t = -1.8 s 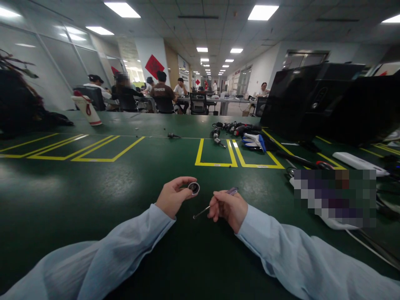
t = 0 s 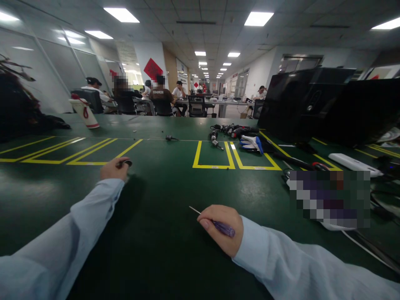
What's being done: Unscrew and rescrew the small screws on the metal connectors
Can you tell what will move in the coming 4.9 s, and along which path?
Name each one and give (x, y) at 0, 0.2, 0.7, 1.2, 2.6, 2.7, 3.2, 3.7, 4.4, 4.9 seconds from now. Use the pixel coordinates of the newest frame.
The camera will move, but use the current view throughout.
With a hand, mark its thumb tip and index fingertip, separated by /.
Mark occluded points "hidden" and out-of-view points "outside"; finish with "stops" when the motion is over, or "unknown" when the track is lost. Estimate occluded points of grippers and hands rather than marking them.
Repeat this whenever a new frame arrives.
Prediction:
purple-handled screwdriver: (216, 223) (214, 224) (211, 226) (212, 225) (214, 149) (215, 151) (212, 202) (217, 211) (216, 213) (218, 203)
round metal connector: (124, 163) (104, 165) (108, 168) stops
round metal connector: (216, 144) (216, 144) (216, 144) (216, 144) (207, 151) (206, 153) (192, 190) (188, 193) (190, 192) (180, 187)
left hand: (130, 163)/(130, 160) (111, 163)/(110, 162) (112, 166)/(112, 163) (118, 165)/(113, 158) (189, 209)/(196, 192) (189, 207)/(196, 191) (202, 199)/(203, 184) (188, 196)/(198, 185) (190, 191)/(198, 191) (190, 196)/(190, 180)
right hand: (203, 224)/(197, 226) (202, 224)/(196, 228) (200, 227)/(194, 231) (200, 227)/(195, 231) (209, 154)/(210, 151) (209, 158)/(210, 155) (208, 205)/(209, 208) (209, 216)/(211, 216) (206, 217)/(202, 212) (209, 206)/(208, 208)

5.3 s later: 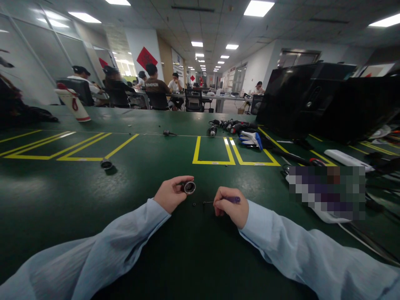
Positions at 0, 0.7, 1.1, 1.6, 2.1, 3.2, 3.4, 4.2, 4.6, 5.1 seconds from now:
purple-handled screwdriver: (225, 200) (227, 198) (220, 207) (217, 212) (216, 214) (220, 207) (223, 194) (221, 198) (221, 192) (222, 191)
round metal connector: (189, 187) (191, 189) (194, 190) (193, 193) (193, 193) (196, 192) (195, 192) (195, 189) (194, 191) (192, 188)
right hand: (217, 203)/(217, 208) (218, 199)/(215, 204) (211, 207)/(205, 210) (209, 212)/(204, 213) (208, 214)/(203, 215) (209, 206)/(205, 210) (213, 195)/(213, 198) (209, 199)/(207, 202) (212, 193)/(211, 194) (214, 192)/(214, 194)

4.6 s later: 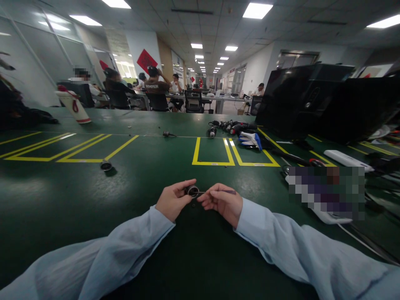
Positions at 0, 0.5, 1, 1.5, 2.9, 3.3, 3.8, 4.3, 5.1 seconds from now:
purple-handled screwdriver: (220, 193) (221, 191) (220, 195) (218, 201) (224, 198) (215, 206) (215, 211) (216, 213) (217, 209)
left hand: (196, 198)/(196, 181) (195, 194)/(194, 177) (194, 195)/(195, 178) (196, 195)/(195, 179) (191, 189)/(192, 178) (193, 193)/(196, 179) (193, 190)/(198, 181) stops
right hand: (210, 193)/(210, 195) (212, 193)/(212, 194) (210, 196)/(210, 197) (206, 203)/(203, 206) (214, 194)/(210, 204) (206, 205)/(199, 208) (206, 212)/(199, 214) (207, 213)/(201, 214) (208, 209)/(201, 210)

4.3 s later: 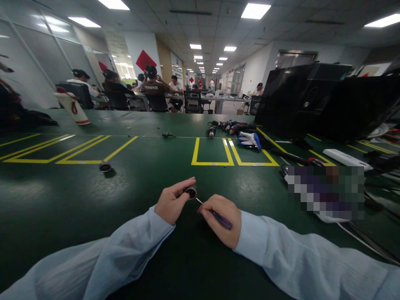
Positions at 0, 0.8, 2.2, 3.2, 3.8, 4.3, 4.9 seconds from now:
purple-handled screwdriver: (215, 214) (215, 210) (212, 217) (223, 167) (229, 150) (235, 166) (252, 208)
round metal connector: (191, 193) (191, 193) (191, 195) (216, 160) (228, 151) stops
left hand: (192, 193)/(196, 180) (194, 191)/(195, 180) (194, 192)/(198, 184) (169, 169)/(161, 155) (117, 159)/(101, 155) (117, 161)/(97, 153) (222, 161)/(221, 150)
right hand: (206, 214)/(200, 215) (207, 210)/(199, 212) (204, 215)/(198, 216) (216, 166)/(217, 165) (225, 151)/(225, 147) unknown

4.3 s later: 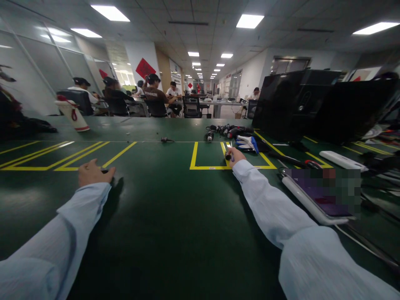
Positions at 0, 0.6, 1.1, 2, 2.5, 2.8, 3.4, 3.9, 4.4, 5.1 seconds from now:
purple-handled screwdriver: (233, 170) (249, 212) (251, 198) (243, 202) (209, 255) (219, 225) (220, 234) (241, 228) (235, 220) (234, 209)
round metal connector: (226, 156) (226, 156) (203, 159) (142, 166) (142, 168) (142, 168) (159, 172) (201, 205) (205, 210) (205, 211)
left hand: (116, 167)/(97, 160) (220, 165)/(219, 154) (223, 155)/(221, 152) (172, 175)/(171, 169) (227, 269)/(231, 247) (183, 196)/(191, 190) (156, 175)/(162, 170) (211, 210)/(203, 209) (213, 214)/(206, 214) (213, 214)/(205, 214)

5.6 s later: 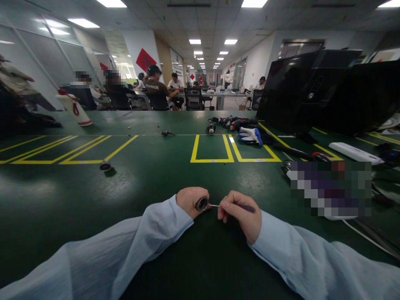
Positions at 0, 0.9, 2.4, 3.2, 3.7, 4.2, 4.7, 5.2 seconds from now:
purple-handled screwdriver: (235, 208) (232, 203) (233, 207) (227, 226) (231, 216) (235, 221) (233, 204) (237, 211)
round metal connector: (202, 203) (201, 202) (199, 199) (198, 201) (198, 201) (202, 210) stops
left hand: (211, 206)/(204, 206) (211, 205)/(204, 206) (211, 203)/(202, 203) (209, 198)/(200, 203) (209, 198)/(200, 203) (211, 214)/(205, 209) (214, 217)/(207, 213) (213, 218)/(206, 213)
right hand: (221, 202)/(224, 212) (222, 198)/(228, 207) (223, 201)/(222, 209) (217, 224)/(215, 230) (219, 212)/(218, 219) (221, 215)/(222, 227) (223, 193)/(228, 206) (222, 201)/(226, 218)

